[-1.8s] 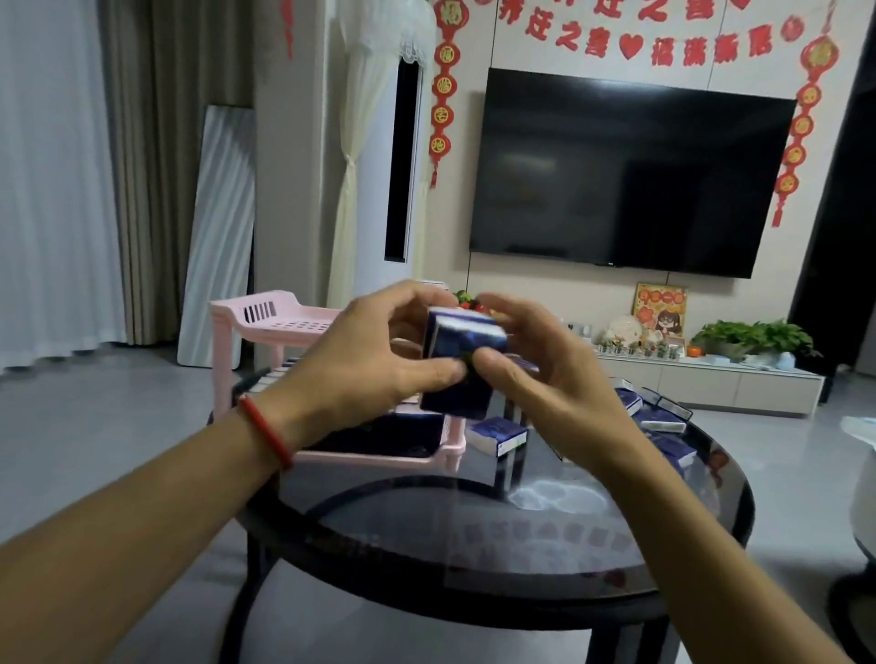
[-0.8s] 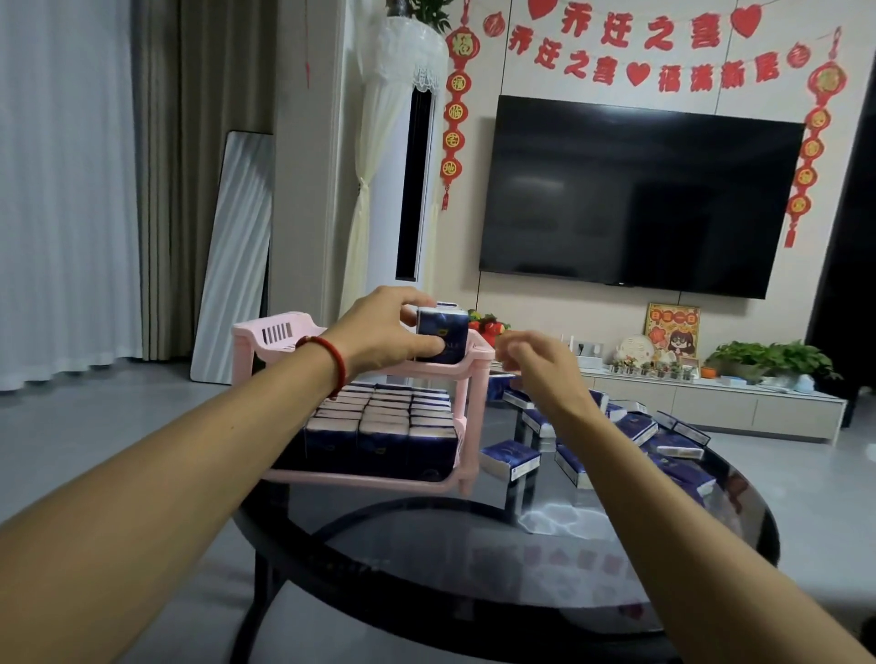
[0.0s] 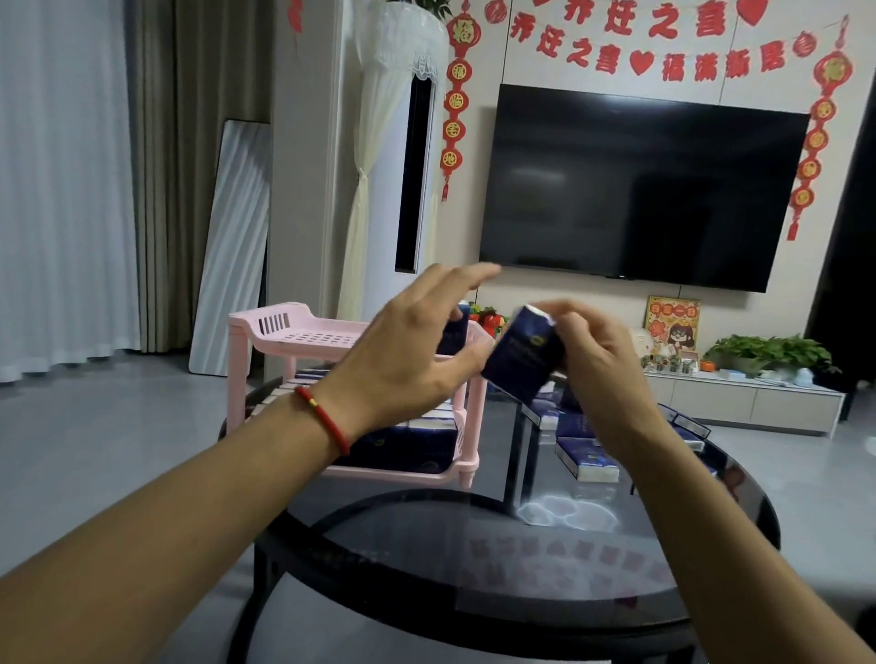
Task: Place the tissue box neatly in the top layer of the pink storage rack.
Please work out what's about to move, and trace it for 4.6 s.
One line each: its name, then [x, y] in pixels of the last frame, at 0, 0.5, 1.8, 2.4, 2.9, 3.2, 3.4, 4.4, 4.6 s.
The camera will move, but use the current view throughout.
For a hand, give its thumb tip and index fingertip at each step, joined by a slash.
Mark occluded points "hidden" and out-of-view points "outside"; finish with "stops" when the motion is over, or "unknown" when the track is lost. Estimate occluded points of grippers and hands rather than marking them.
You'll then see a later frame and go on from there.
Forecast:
blue tissue pack with gold logo: [524, 353] [439, 310] [443, 327] stops
blue tissue pack: [587, 459] [587, 459] [587, 459] [587, 459] [572, 486] [579, 524] [568, 528] [494, 480] [482, 483]
blue tissue pack: [673, 485] [673, 485] [673, 485] [673, 485] [673, 485] [673, 485] [656, 492] [518, 529] [493, 536]
left hand: [481, 333]/[498, 270] [419, 308]/[424, 264] [420, 245]/[419, 292] [420, 245]/[422, 260] [549, 497]/[570, 456] [564, 530]/[577, 496] [577, 542]/[571, 488] [506, 526]/[495, 467] [486, 544]/[488, 466]
right hand: [558, 316]/[521, 323] [496, 280]/[464, 264] [453, 259]/[437, 273] [524, 309]/[511, 310] [554, 491]/[541, 475] [622, 471]/[610, 451] [627, 505]/[618, 466] [534, 511]/[536, 453] [502, 514]/[489, 465]

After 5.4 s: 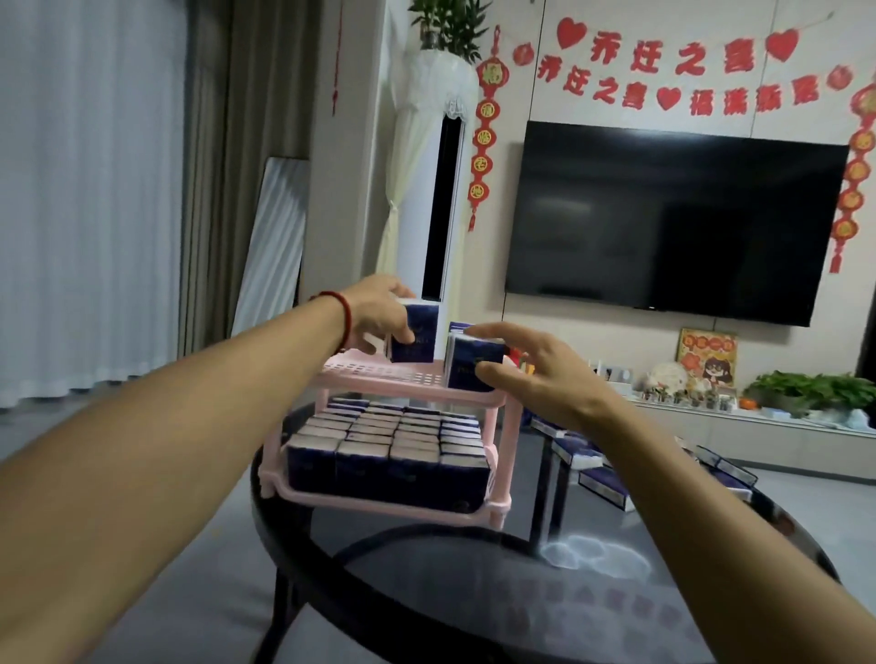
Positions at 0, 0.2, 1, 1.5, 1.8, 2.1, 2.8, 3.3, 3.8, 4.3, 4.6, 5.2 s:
blue tissue pack: [413, 322] [427, 342] hidden hidden hidden hidden hidden hidden hidden hidden [422, 356] [422, 356]
blue tissue pack: [415, 333] [428, 353] [427, 351] [425, 353] [422, 350] [422, 353] [422, 350] [425, 351] [424, 354] [415, 376] stops
blue tissue pack: [609, 486] [609, 486] [609, 486] [609, 486] [609, 486] [609, 486] [588, 493] [583, 491] [578, 494] [571, 464] [541, 525] [524, 550]
blue tissue pack: [734, 528] [734, 528] [734, 528] [734, 528] [734, 528] [734, 528] [734, 528] [734, 528] [734, 528] [734, 528] [734, 528] [606, 553]
left hand: [405, 345]/[416, 307] [414, 364]/[428, 331] [417, 373]/[418, 311] [421, 374]/[420, 308] [420, 362]/[410, 313] [422, 370]/[412, 312] [426, 357]/[423, 324] [420, 369]/[423, 308] [422, 363]/[421, 299] [454, 354]/[461, 308] [540, 530]/[543, 464] [522, 554]/[540, 501]
right hand: [480, 363]/[465, 331] [481, 365]/[466, 334] [564, 403]/[544, 379] [621, 476]/[640, 459] [640, 494]/[645, 487] [614, 499]/[623, 473] [580, 495]/[570, 485] [579, 497]/[566, 478] [576, 499]/[556, 478] [603, 448]/[572, 436] [580, 477]/[558, 480] [627, 519]/[592, 534]

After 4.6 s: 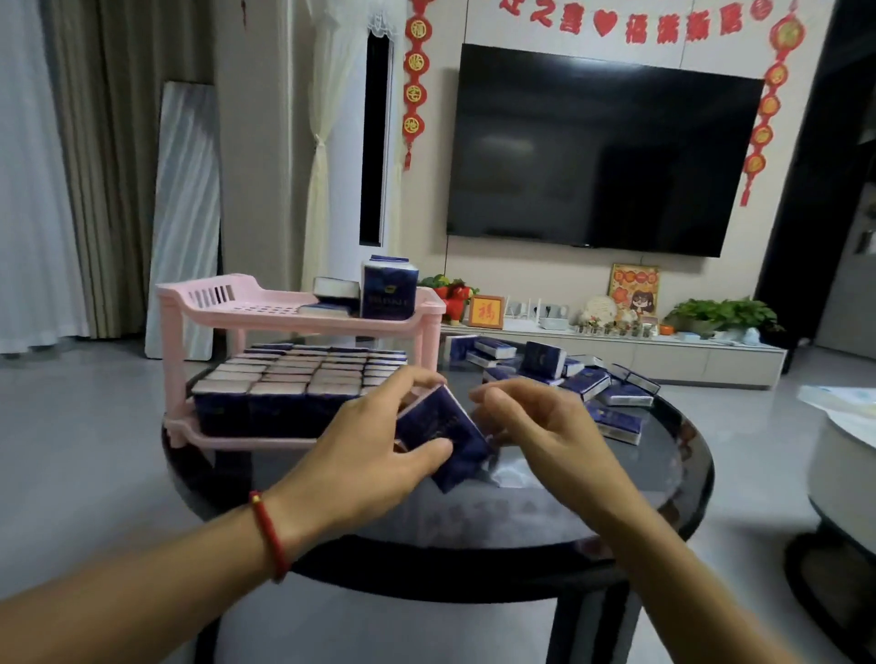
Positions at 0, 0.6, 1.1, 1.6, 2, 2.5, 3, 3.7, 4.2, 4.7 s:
blue tissue pack: [326, 309] [326, 309] [326, 309] [326, 309] [332, 308] [335, 289] [334, 299] hidden hidden hidden
blue tissue pack: [443, 437] [432, 463] [398, 409] [405, 286] [407, 255] [337, 175] [296, 253] hidden hidden hidden
blue tissue pack: [617, 424] [507, 459] [404, 457] [432, 286] [435, 249] [369, 169] [316, 240] [336, 288] stops
left hand: [450, 444]/[452, 383] [437, 469]/[452, 419] [423, 470]/[423, 374] [332, 298]/[353, 240] [324, 316]/[356, 276] [331, 257]/[340, 266] [324, 253]/[333, 264] [343, 320]/[341, 270] [340, 326]/[342, 251] [342, 327]/[351, 266]
right hand: [490, 393]/[471, 399] [529, 425]/[501, 444] [431, 445]/[432, 380] [457, 291]/[449, 249] [452, 245]/[445, 219] [384, 165]/[378, 165] [324, 232]/[330, 238] [334, 249]/[337, 242] [338, 198]/[346, 246] [374, 214]/[371, 268]

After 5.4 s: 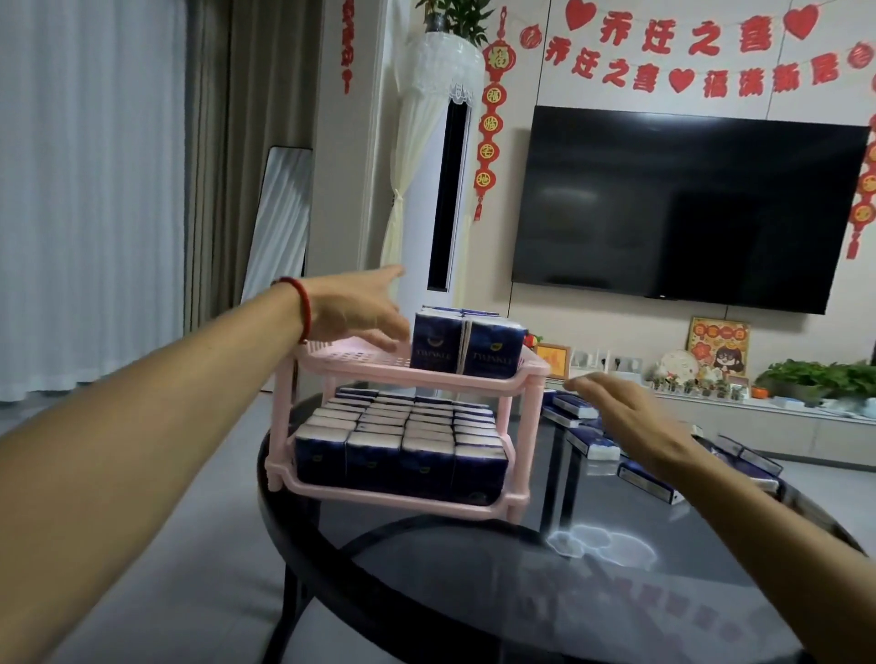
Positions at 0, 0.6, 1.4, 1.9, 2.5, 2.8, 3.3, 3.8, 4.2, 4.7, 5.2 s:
blue tissue pack: [650, 481] [644, 479] [629, 529] [611, 524] [592, 527] [500, 407] [431, 289] hidden hidden hidden hidden
blue tissue pack: [690, 462] [690, 462] [681, 458] [690, 552] [612, 565] [483, 461] [424, 332] [438, 343] stops
left hand: [408, 343]/[408, 268] [597, 541]/[633, 529] [605, 517]/[605, 505] [601, 497]/[595, 465] [618, 575]/[599, 499] [476, 471]/[503, 386] [416, 335]/[437, 285] [433, 362]/[461, 322] [432, 367]/[460, 334] [404, 330]/[419, 329] [439, 376]/[445, 318]
right hand: [573, 379]/[559, 382] [642, 484]/[662, 499] [659, 475]/[666, 472] [699, 524]/[679, 515] [627, 495]/[615, 499] [588, 418]/[572, 405] [468, 348]/[468, 315] [471, 350]/[468, 313] [498, 307]/[474, 301] [482, 285]/[464, 321] [514, 246]/[493, 307]

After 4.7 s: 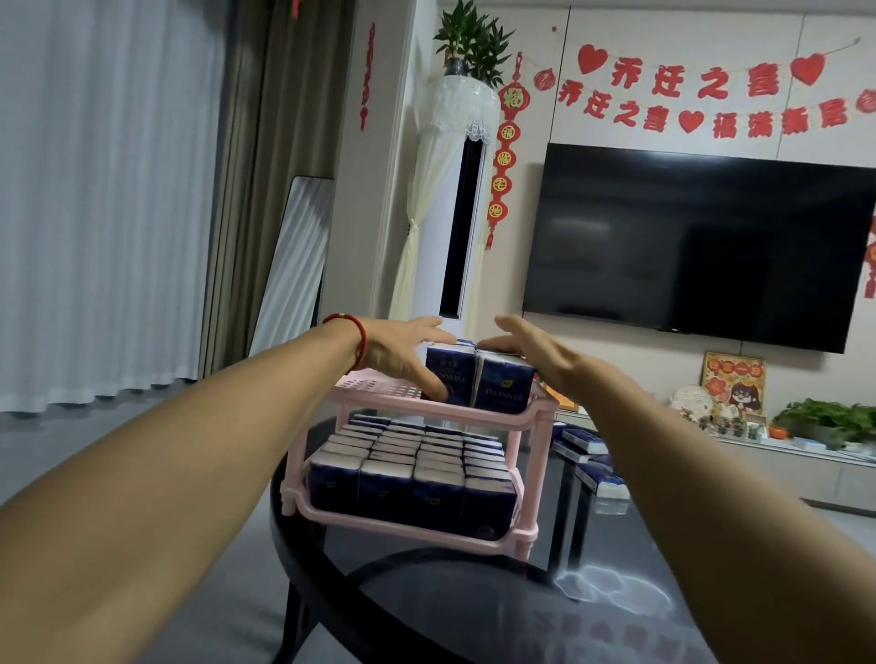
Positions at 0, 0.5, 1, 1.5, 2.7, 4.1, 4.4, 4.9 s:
blue tissue pack: [602, 481] [602, 481] [602, 481] [602, 481] [526, 480] hidden hidden hidden
left hand: [418, 362]/[432, 361] [451, 408]/[458, 351] [446, 407]/[450, 327] [484, 438]/[494, 408] [528, 491]/[553, 390] [461, 344]/[463, 364] [456, 348]/[456, 368] [487, 338]/[489, 308]
right hand: [494, 321]/[475, 354] [526, 285]/[504, 342] [596, 367]/[569, 387] [615, 513]/[610, 473] [548, 446]/[544, 436] [491, 342]/[486, 361] [488, 346]/[475, 367] [690, 476]/[672, 471]

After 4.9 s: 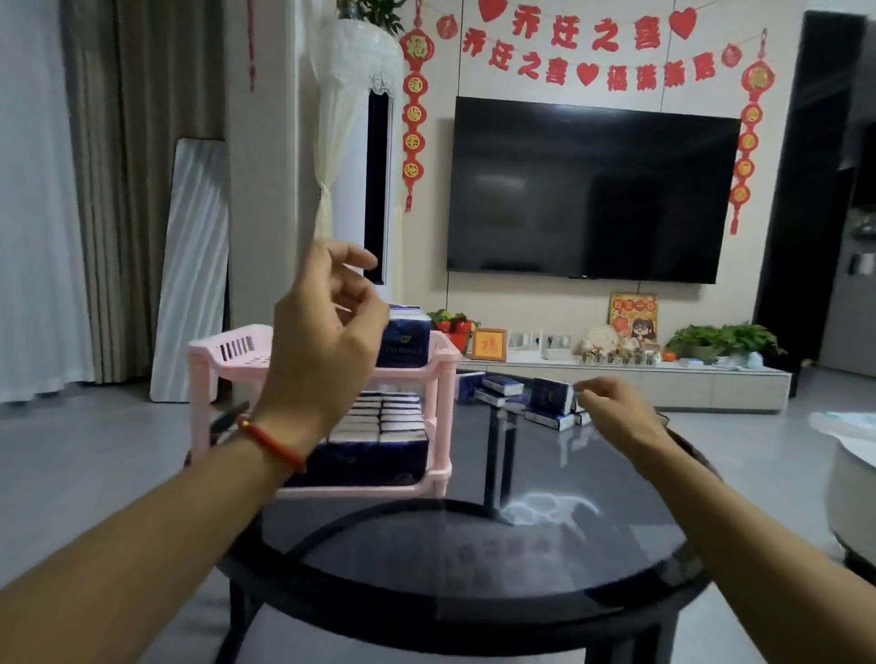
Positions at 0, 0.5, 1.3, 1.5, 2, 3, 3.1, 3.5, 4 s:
blue tissue pack: hidden [632, 430] [534, 456] [543, 421] [577, 437] [575, 480] stops
pile of blue tissue packs: [534, 397] [534, 397] [534, 397] [534, 397] [528, 388] [550, 415] [556, 421] [560, 428] [554, 433]
left hand: [375, 298]/[373, 268] [515, 512]/[521, 498] [535, 465]/[523, 440] [549, 426]/[533, 417] [570, 387]/[556, 406] [486, 340]/[496, 369] [489, 346]/[497, 371] [492, 343]/[506, 375] [520, 360]/[515, 396]
right hand: [580, 401]/[567, 400] [614, 442]/[618, 425] [583, 408]/[587, 431] [585, 380]/[594, 377] [573, 394]/[582, 415] [557, 359]/[545, 400] [560, 364]/[550, 405] [571, 365]/[551, 397] [576, 380]/[559, 413]

